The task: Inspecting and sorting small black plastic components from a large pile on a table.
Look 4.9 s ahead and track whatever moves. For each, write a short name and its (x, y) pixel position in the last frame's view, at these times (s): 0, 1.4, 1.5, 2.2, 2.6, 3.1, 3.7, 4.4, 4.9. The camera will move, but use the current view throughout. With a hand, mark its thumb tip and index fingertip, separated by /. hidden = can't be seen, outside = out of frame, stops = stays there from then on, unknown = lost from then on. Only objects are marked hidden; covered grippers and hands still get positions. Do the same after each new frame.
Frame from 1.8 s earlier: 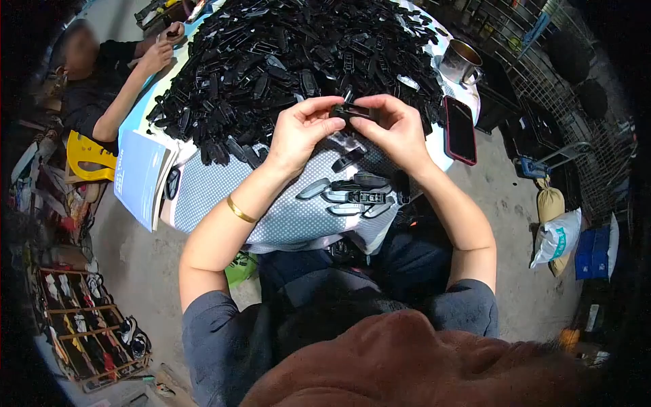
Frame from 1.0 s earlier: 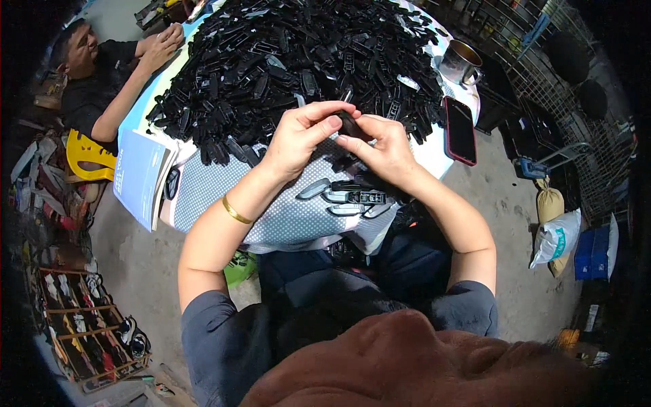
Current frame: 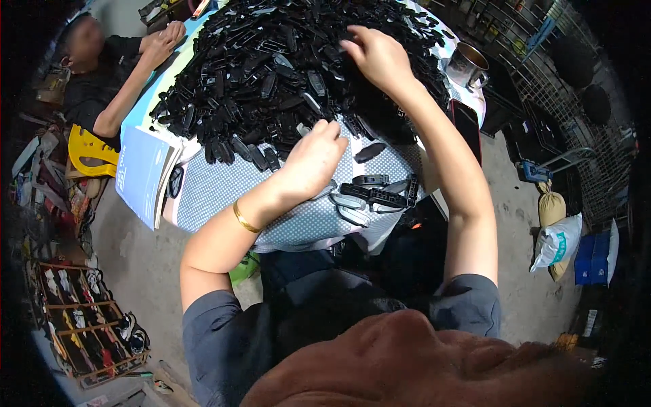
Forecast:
black plastic clip: hidden (338, 105) (338, 105) (338, 114) (348, 114) (351, 113) (348, 116) (351, 120) (343, 125)
left hand: (332, 154)/(340, 147) (336, 115)/(334, 99) (334, 113)/(334, 98) (322, 98)/(335, 99) (337, 112)/(340, 110) (338, 120)/(344, 104) (336, 112)/(342, 97) (345, 125)/(354, 106) (350, 133)/(355, 112)
right hand: (341, 45)/(348, 32) (374, 107)/(375, 93) (370, 112)/(371, 93) (356, 133)/(352, 111) (348, 129)/(352, 110) (351, 133)/(354, 109) (344, 134)/(357, 110) (345, 138)/(347, 130) (350, 156)/(349, 95)

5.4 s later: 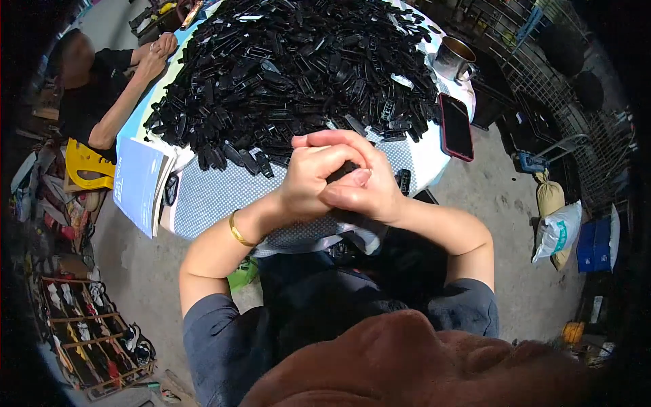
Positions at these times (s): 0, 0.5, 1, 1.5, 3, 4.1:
black plastic clip: (344, 171) (347, 151) hidden hidden hidden hidden
bunch of black plastic clips: (355, 194) (355, 194) (355, 194) (355, 194) (355, 194) (390, 193)
left hand: (365, 173)/(361, 168) (347, 156)/(350, 110) (303, 101)/(314, 81) (316, 101)/(322, 86) (249, 216)/(245, 194) (380, 208)/(359, 152)
right hand: (325, 195)/(310, 136) (334, 182)/(342, 97) (375, 276)/(368, 261) (385, 287)/(398, 280) (375, 166)/(365, 149) (376, 168)/(359, 147)

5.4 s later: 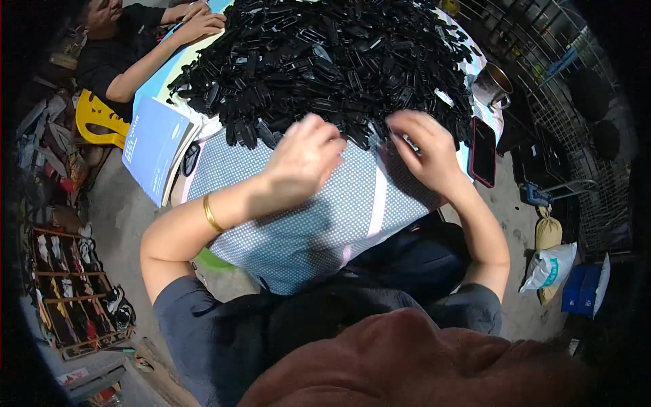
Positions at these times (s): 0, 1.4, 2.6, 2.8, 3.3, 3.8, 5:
black plastic clip: hidden hidden (376, 128) (379, 137) (376, 145) (370, 143) (397, 204)
left hand: (339, 165)/(345, 149) (372, 158)/(377, 142) (360, 127)/(371, 110) (370, 132)/(384, 121) (368, 142)/(380, 135) (372, 156)/(378, 138) (354, 149)/(357, 131)
right hand: (396, 140)/(392, 127) (397, 121)/(397, 113) (371, 146)/(376, 133) (366, 159)/(374, 149) (362, 162)/(379, 165) (371, 173)/(377, 107) (395, 145)/(403, 131)

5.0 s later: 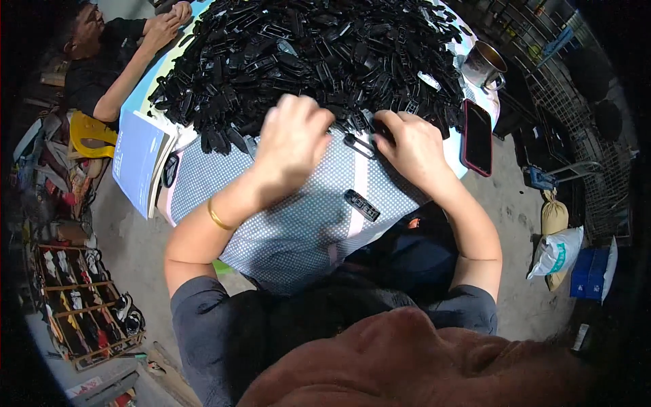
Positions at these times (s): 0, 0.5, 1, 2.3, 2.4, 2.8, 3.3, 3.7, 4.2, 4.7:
black plastic clip: hidden (347, 123) (349, 126) (350, 180) stops
black plastic clip: hidden hidden hidden (355, 141) (356, 144) (370, 128) (346, 120) (345, 126) (349, 137) (356, 172)
left hand: (328, 145)/(330, 126) (337, 136)/(338, 112) (337, 134)/(343, 112) (355, 189)/(361, 163) (333, 139)/(334, 123) (307, 120)/(312, 102) (335, 130)/(340, 111) (337, 134)/(346, 110) (337, 134)/(352, 119) (332, 132)/(342, 111)
right hand: (376, 137)/(385, 121) (359, 140)/(359, 121) (358, 142)/(359, 125) (364, 156)/(367, 141) (363, 156)/(365, 139) (364, 144)/(361, 118) (353, 136)/(355, 116) (348, 141)/(358, 128) (337, 153)/(346, 144) (359, 181)/(368, 161)

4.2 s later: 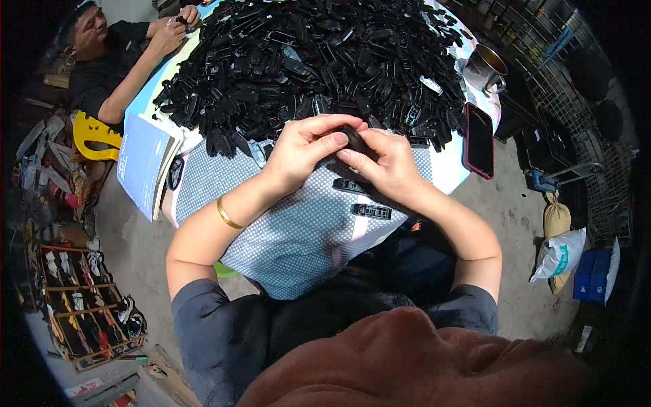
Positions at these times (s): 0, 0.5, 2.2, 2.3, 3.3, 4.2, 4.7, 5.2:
black plastic clip: (353, 140) (359, 176) (373, 194) stops
black plastic clip: hidden hidden (352, 132) (357, 134) (355, 180) (350, 191) stops
left hand: (341, 138)/(356, 123) (336, 136)/(346, 115) (340, 137)/(347, 108) (340, 135)/(347, 106) (360, 193)/(367, 168) (329, 150)/(334, 130) (320, 106)/(333, 103) (331, 128)/(332, 107)
right hand: (341, 157)/(350, 148) (362, 185)/(372, 165) (355, 149)/(360, 122) (353, 147)/(359, 119) (384, 129)/(379, 120) (378, 96)/(381, 83) (354, 130)/(346, 107) (353, 134)/(352, 111)

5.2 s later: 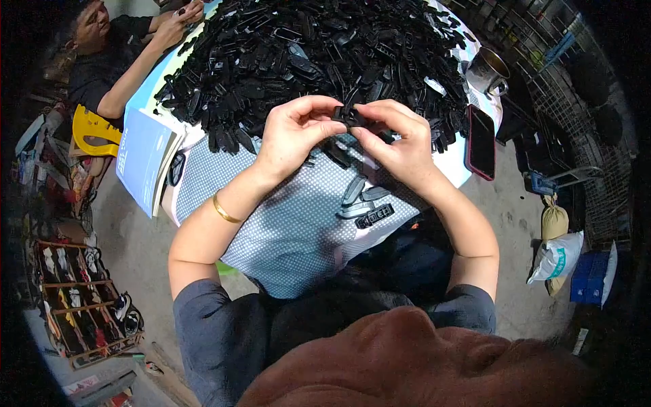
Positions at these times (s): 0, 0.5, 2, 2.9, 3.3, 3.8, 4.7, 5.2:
black plastic clip: (347, 116) (346, 119) (326, 198) stops
black plastic clip: hidden hidden (341, 159) (343, 117) (342, 115) (344, 124) (352, 175) (352, 175)
black plastic clip: hidden hidden hidden hidden hidden hidden (357, 111) (342, 107)
left hand: (337, 127)/(338, 106) (339, 130)/(341, 106) (333, 169)/(335, 148) (338, 129)/(345, 113) (338, 124)/(340, 102) (333, 123)/(344, 110) (356, 120)/(358, 101) (344, 115)/(340, 96)
right hand: (359, 133)/(359, 110) (354, 137)/(358, 120) (365, 134)/(371, 118) (349, 63)/(349, 45) (354, 129)/(353, 108) (337, 144)/(345, 135) (352, 24)/(354, 11) (294, 11)/outside

